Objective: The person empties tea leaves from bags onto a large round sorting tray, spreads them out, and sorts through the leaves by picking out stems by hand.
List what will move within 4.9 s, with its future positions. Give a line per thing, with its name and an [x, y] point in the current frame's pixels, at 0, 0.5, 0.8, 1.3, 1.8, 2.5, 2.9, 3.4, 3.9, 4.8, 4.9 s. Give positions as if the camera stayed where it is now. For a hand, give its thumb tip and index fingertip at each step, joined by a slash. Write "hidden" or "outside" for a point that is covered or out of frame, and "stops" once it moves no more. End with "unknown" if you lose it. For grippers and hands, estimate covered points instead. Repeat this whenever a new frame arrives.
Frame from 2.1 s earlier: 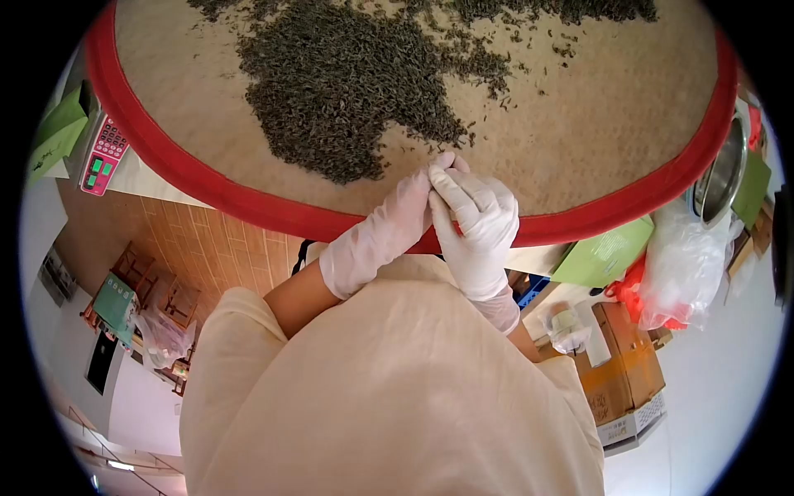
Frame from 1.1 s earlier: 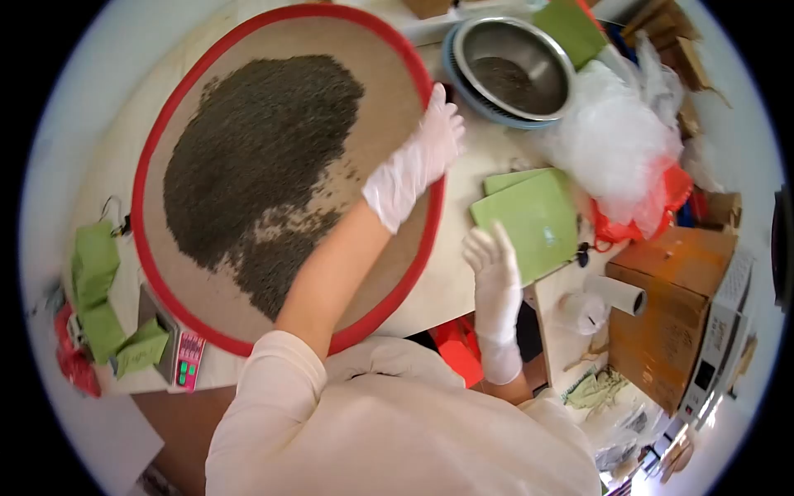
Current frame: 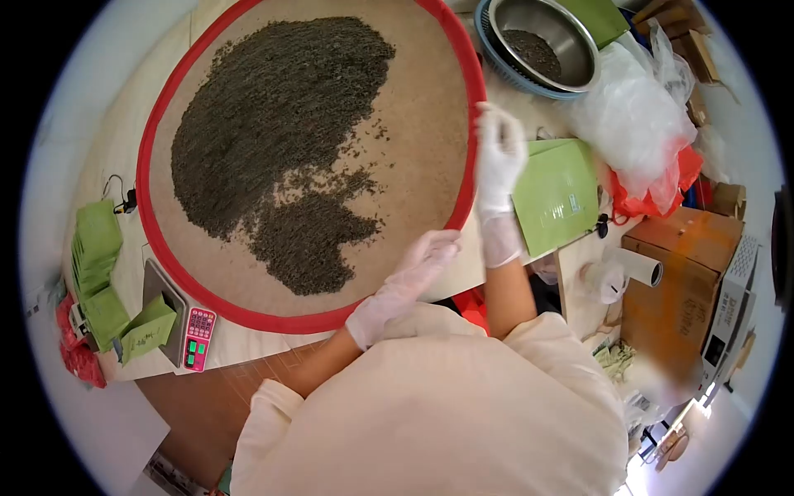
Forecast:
green foil tea pouch: [146, 330] [146, 330] [146, 330] [146, 330] [146, 330] [145, 336] [140, 341] [148, 321] [259, 275] [202, 287] [205, 284]
handful of dark tea leaves: hidden hidden hidden hidden hidden hidden hidden [297, 267] [201, 319] hidden hidden
left hand: [449, 246]/[452, 235] [337, 252]/[346, 247] [328, 266]/[338, 261] [335, 263]/[345, 258] [219, 325]/[230, 314] [123, 349]/[120, 345] [124, 356]/[127, 354] [112, 339]/[103, 324] [199, 276]/[199, 247] [154, 298]/[142, 278] [156, 296]/[147, 274]
right hand: [488, 114]/[482, 108] [485, 129]/[489, 127] [487, 130]/[490, 130] [488, 125]/[494, 126] [525, 28]/[553, 13] [304, 286]/[280, 239] [298, 282]/[267, 245] [292, 275]/[287, 257] [193, 324]/[187, 297] [313, 292]/[316, 263] [302, 295]/[307, 260]

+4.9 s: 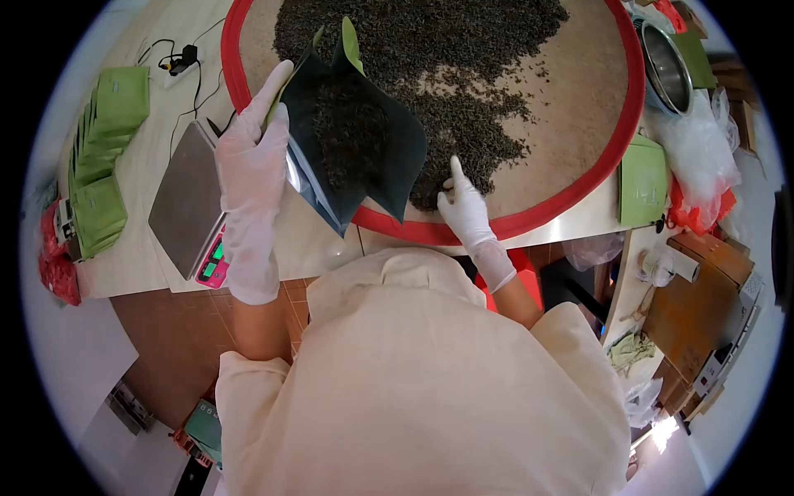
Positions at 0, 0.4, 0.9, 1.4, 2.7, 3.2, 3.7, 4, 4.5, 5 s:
green foil tea pouch: [350, 134] [355, 130] [381, 131] [383, 149] [375, 141] [358, 130] [333, 128] [341, 125] [377, 143] [239, 132]
handful of dark tea leaves: hidden hidden hidden hidden hidden hidden hidden [448, 154] [396, 76] hidden
left hand: [281, 110]/[283, 71] [285, 108]/[286, 72] [311, 116]/[326, 79] [303, 118]/[319, 81] [297, 114]/[317, 69] [274, 112]/[282, 75] [254, 113]/[259, 78] [260, 105]/[262, 72] [317, 75]/[319, 57] [141, 150]/[150, 141]
right hand: [438, 198]/[456, 160] [457, 127]/[451, 105] [339, 157]/[339, 153] [364, 140]/[366, 133] [653, 67]/[650, 45] [461, 188]/[466, 127] [414, 188]/[401, 155] [439, 147]/[438, 135] [376, 87]/[366, 62] [503, 63]/[461, 62]

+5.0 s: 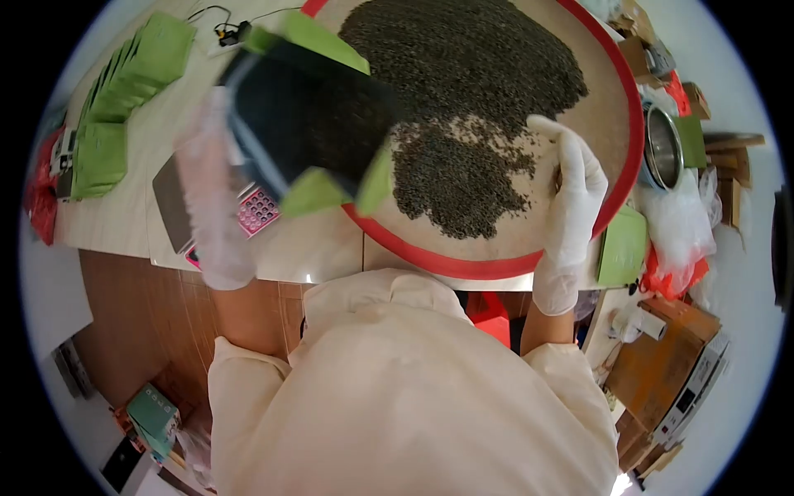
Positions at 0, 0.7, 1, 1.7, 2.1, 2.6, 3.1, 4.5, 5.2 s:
green foil tea pouch: [310, 118] [171, 187] [169, 190] [175, 181] [170, 188] [159, 175] [365, 174] [156, 151] [159, 183]
left hand: [217, 92]/[219, 90] [114, 194]/[122, 202] [104, 217]/[116, 232] [115, 198]/[125, 207] [113, 203]/[118, 206] [108, 202]/[109, 189] [319, 114]/[320, 87] [92, 186]/[94, 182] [148, 240]/[157, 240]
right hand: [564, 136]/[533, 126] [463, 200]/[456, 187] [449, 202]/[442, 189] [508, 212]/[537, 195] [432, 227]/[468, 179] [436, 206]/[444, 172] [486, 183]/[481, 174] [469, 194]/[466, 188] [454, 177]/[450, 173]

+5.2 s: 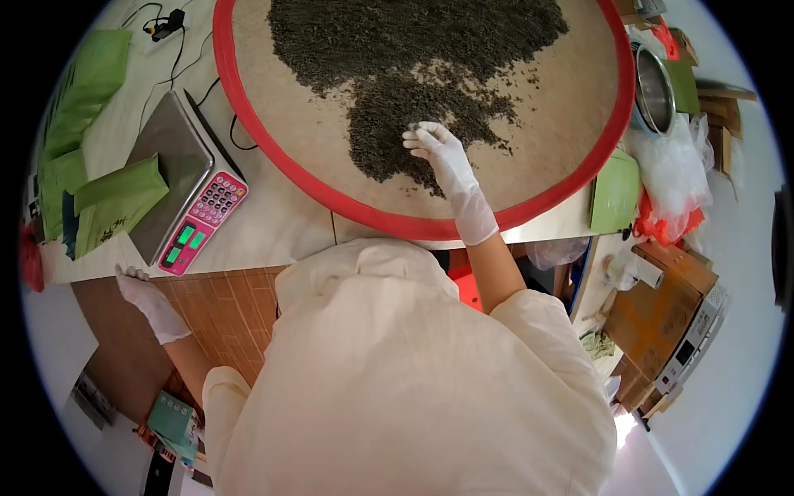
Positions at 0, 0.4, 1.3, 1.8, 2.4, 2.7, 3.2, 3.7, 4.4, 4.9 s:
left hand: [116, 266]/[124, 263] [156, 239]/[155, 228] [176, 234]/[174, 221] [261, 250]/[254, 234] [279, 271]/[275, 257] [289, 286]/[281, 272] [300, 301]/[296, 288] [259, 312]/[257, 302] [259, 356]/[257, 349] [246, 347]/[245, 341]
right hand: [420, 131]/[416, 127] [435, 140]/[413, 125] [439, 139]/[414, 122] [393, 168]/[391, 151] [453, 190]/[477, 156] [426, 172]/[424, 151] [453, 140]/[439, 135] [250, 104]/[235, 102] [63, 223]/[66, 214] [55, 224]/[48, 198]

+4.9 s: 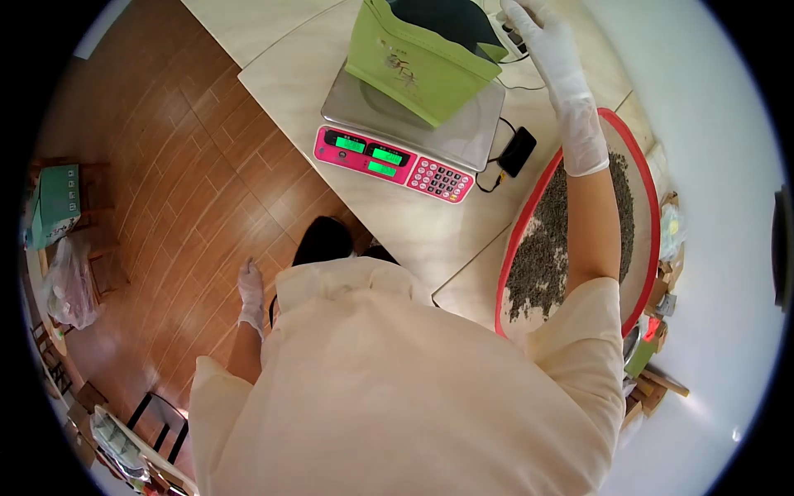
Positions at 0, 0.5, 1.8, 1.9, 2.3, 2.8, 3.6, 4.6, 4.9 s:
green foil tea pouch: [422, 60] [408, 51] hidden hidden hidden hidden hidden hidden hidden
green foil tea pouch: [561, 388] [561, 388] [561, 388] [561, 388] [561, 388] [561, 388] [564, 392] [591, 392] [577, 368]
left hand: [251, 264]/[251, 257] [228, 167]/[222, 161] [227, 140]/[233, 145] [241, 139]/[244, 146] [300, 182]/[295, 187] [480, 306]/[469, 312] [543, 340]/[542, 333] [603, 357]/[599, 363] [571, 358]/[569, 348]
right hand: [492, 17]/outside [411, 7]/outside [456, 27]/[460, 30] [497, 134]/[497, 143] [353, 367]/[343, 370] [399, 382]/[400, 388] [547, 385]/[561, 394] [603, 412]/[602, 415] [612, 399]/[619, 391]

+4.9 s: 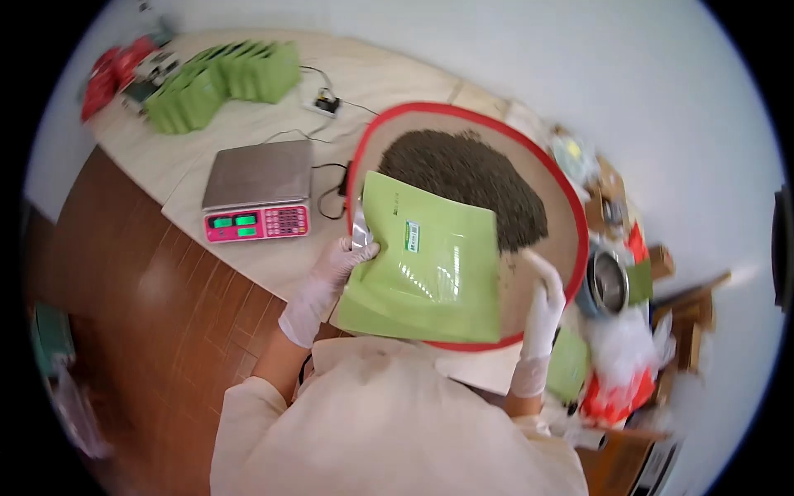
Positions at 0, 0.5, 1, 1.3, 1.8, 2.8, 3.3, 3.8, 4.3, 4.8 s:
green foil tea pouch: [424, 267] [352, 234] [427, 230] [493, 271] [481, 292] [494, 315] [502, 292] [470, 251] [304, 227] [286, 224]
left hand: [376, 246]/[383, 247] [336, 273]/[327, 269] [434, 303]/[453, 272] [464, 343]/[495, 316] [457, 256]/[450, 195] [492, 251]/[507, 225] [455, 327]/[485, 294] [414, 250]/[431, 228] [267, 253]/[257, 239] [260, 260]/[251, 249]
right hand: [531, 280]/[524, 261] [367, 276]/[364, 255] [467, 267]/[458, 252] [507, 256]/[494, 243] [489, 276]/[477, 264] [506, 280]/[496, 269] [492, 270]/[482, 261] [474, 284]/[463, 276] [489, 255]/[501, 246] [438, 237]/[439, 223]

